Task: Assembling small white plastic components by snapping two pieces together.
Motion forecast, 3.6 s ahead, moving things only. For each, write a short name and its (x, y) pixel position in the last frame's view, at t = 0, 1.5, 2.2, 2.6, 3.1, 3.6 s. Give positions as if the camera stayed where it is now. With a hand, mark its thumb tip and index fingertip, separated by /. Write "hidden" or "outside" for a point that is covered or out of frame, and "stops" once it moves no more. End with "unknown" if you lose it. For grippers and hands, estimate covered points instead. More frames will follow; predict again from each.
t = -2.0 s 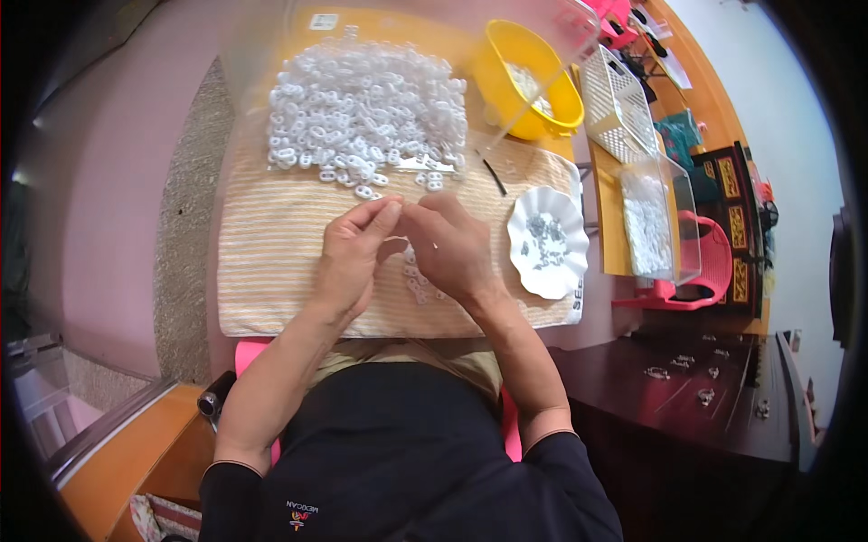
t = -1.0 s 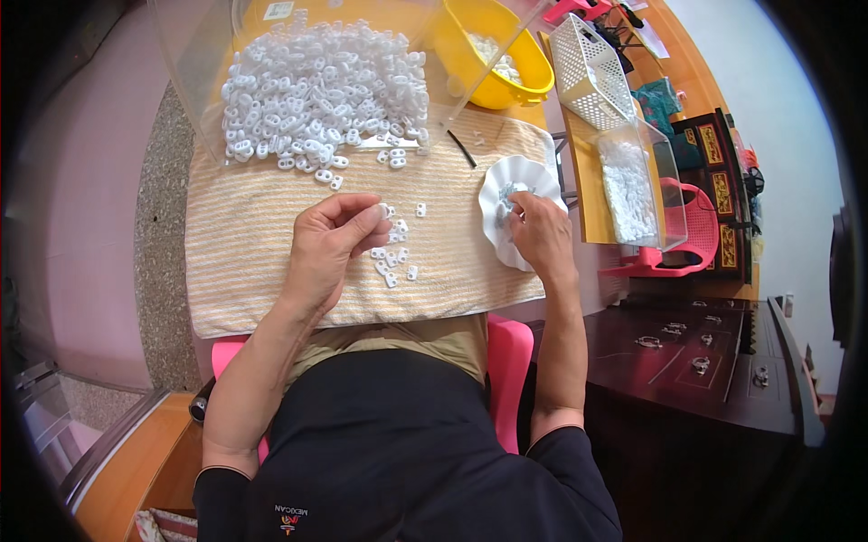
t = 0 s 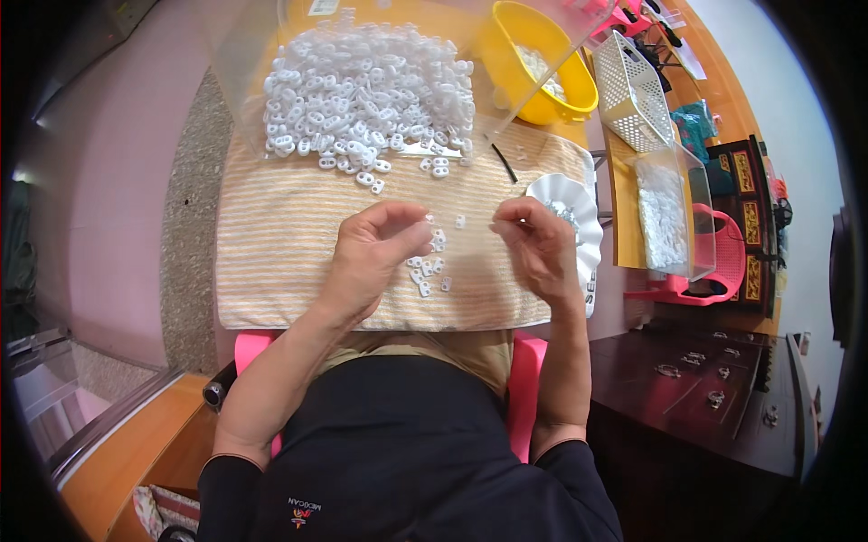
small white plastic insert: (429, 218) (431, 221) (430, 226) (432, 229) (433, 236) (429, 227)
left hand: (425, 227)/(426, 218) (424, 231)/(429, 220) (427, 236)/(430, 224) (429, 237)/(431, 227) (432, 244)/(435, 233) (428, 234)/(431, 223)
right hand: (500, 225)/(501, 217) (449, 233)/(445, 225) (445, 239)/(441, 233) (444, 236)/(441, 237) (443, 236)/(441, 245) (444, 232)/(436, 229)

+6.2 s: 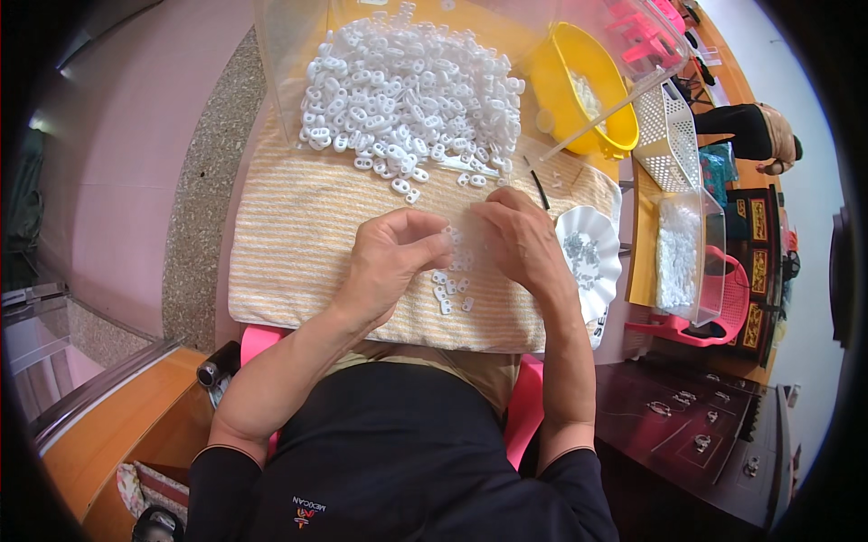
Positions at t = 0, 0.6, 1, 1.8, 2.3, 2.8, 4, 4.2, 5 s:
right hand: (493, 223)/(482, 213) (494, 228)/(482, 208) (475, 245)/(472, 220) (474, 251)/(471, 227) (477, 242)/(473, 222) (471, 251)/(468, 227) (464, 257)/(459, 234) (464, 259)/(460, 237) (471, 263)/(468, 239)

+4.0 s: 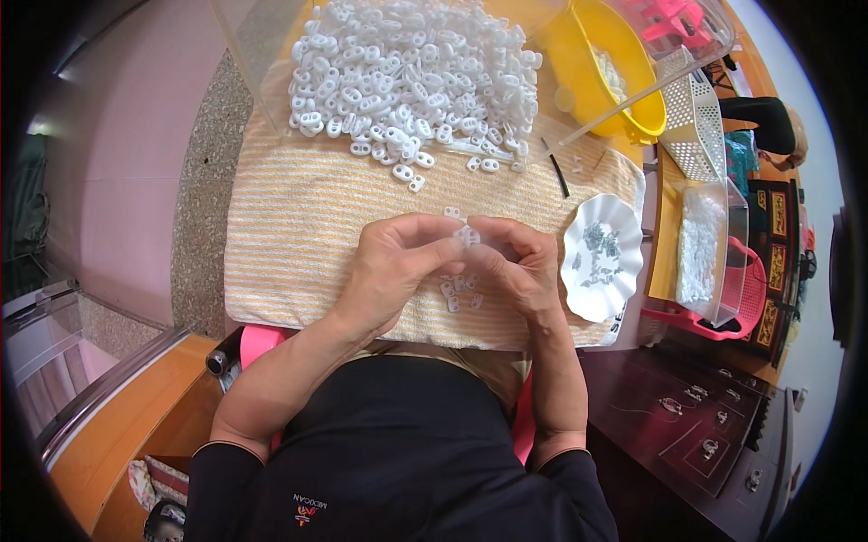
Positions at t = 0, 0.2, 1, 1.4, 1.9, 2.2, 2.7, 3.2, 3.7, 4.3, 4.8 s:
white oval two-hole plastic shell: (472, 237) (472, 239) (480, 246) (482, 249) (480, 255) (480, 258) (479, 254) hidden hidden hidden hidden
left hand: (455, 241)/(462, 229) (456, 243)/(463, 231) (458, 245)/(465, 234) (462, 249)/(467, 245) (466, 250)/(470, 248) (466, 255)/(458, 258) (474, 257)/(466, 260) (461, 238)/(457, 242) (454, 230)/(446, 237) unknown
right hand: (473, 252)/(468, 225) (472, 253)/(468, 227) (480, 258)/(477, 231) (481, 263)/(477, 234) (479, 268)/(474, 241) (477, 274)/(473, 244) (481, 270)/(476, 248) (564, 210)/(561, 203) (615, 155)/(619, 151) (493, 161)/(498, 150) (500, 161)/(501, 156)

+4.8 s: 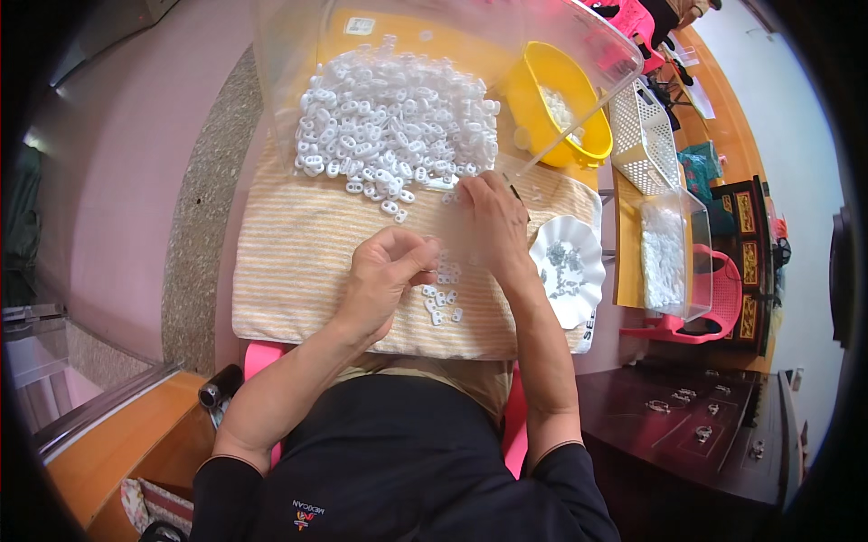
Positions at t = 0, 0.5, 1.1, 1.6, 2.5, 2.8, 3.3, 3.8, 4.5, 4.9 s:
small white plastic insert: hidden (435, 244) (450, 263) (452, 266) (453, 267) (454, 268) (456, 269) hidden hidden hidden
left hand: (433, 245)/(428, 250) (424, 240)/(429, 244) (445, 269)/(447, 257) (446, 272)/(448, 261) (446, 275)/(448, 266) (447, 275)/(448, 268) (448, 275)/(449, 268) (465, 290)/(472, 283) (469, 295)/(469, 296) (464, 300)/(467, 292)
right hand: (468, 195)/(469, 190) (444, 259)/(443, 246) (472, 265)/(471, 253) (560, 264)/(560, 256) (554, 258)/(556, 254) (553, 263)/(557, 259) (562, 262)/(569, 263) (526, 286)/(554, 287) (484, 287)/(499, 284) (477, 288)/(482, 288)

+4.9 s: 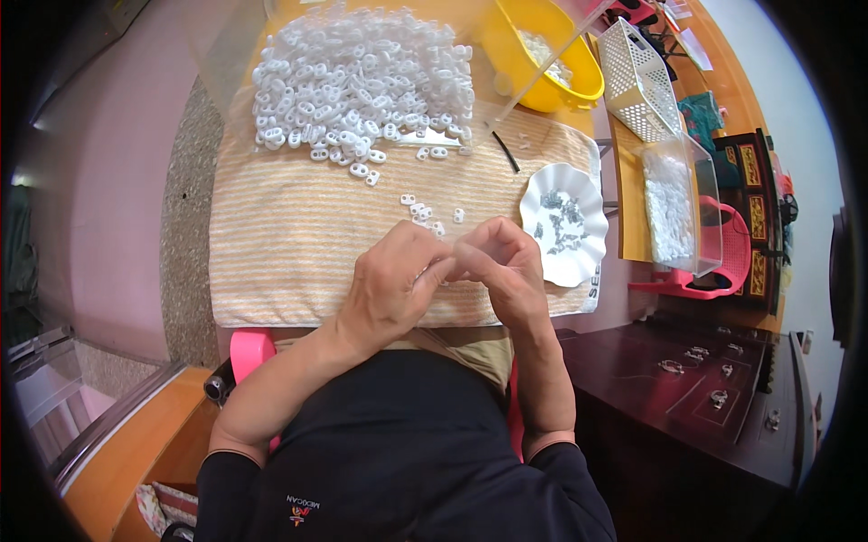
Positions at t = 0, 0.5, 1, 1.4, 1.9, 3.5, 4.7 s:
left hand: (448, 264)/(450, 255) (454, 269)/(453, 262) (454, 263)/(453, 262) (453, 262)/(458, 265) (437, 246)/(446, 238) unknown
right hand: (463, 249)/(469, 249) (469, 267)/(490, 264) (532, 234)/(541, 219) (462, 267)/(458, 253) (465, 249)/(462, 247) (457, 251)/(456, 249) (453, 251)/(453, 255)

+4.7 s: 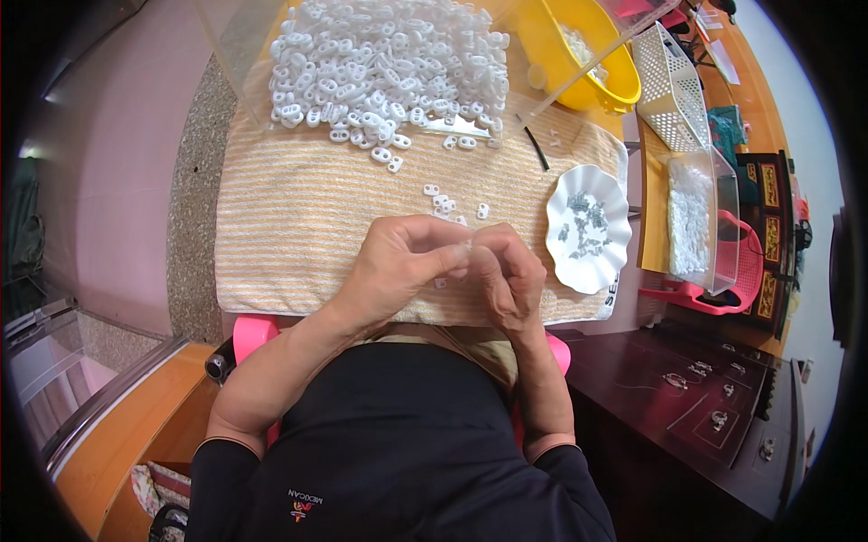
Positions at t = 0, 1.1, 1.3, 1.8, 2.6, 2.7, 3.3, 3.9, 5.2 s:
white oval two-hole plastic shell: (467, 142) (467, 142) (467, 142) (467, 142) (466, 169) (466, 170) (479, 183) (482, 187) (456, 204)
small white plastic insert: (468, 244) (468, 241) (466, 238) (449, 217) (443, 208) (442, 207) (440, 205) hidden hidden
left hand: (460, 252)/(469, 237) (462, 252)/(467, 239) (462, 249)/(466, 236) (445, 223)/(449, 211) unknown
right hand: (475, 249)/(475, 252) (476, 245)/(472, 256) (479, 240)/(472, 250) (487, 167)/(488, 159) (470, 172)/(475, 166) (470, 174)/(473, 166) (474, 199)/(477, 173) (481, 202)/(479, 177) (458, 225)/(452, 190)

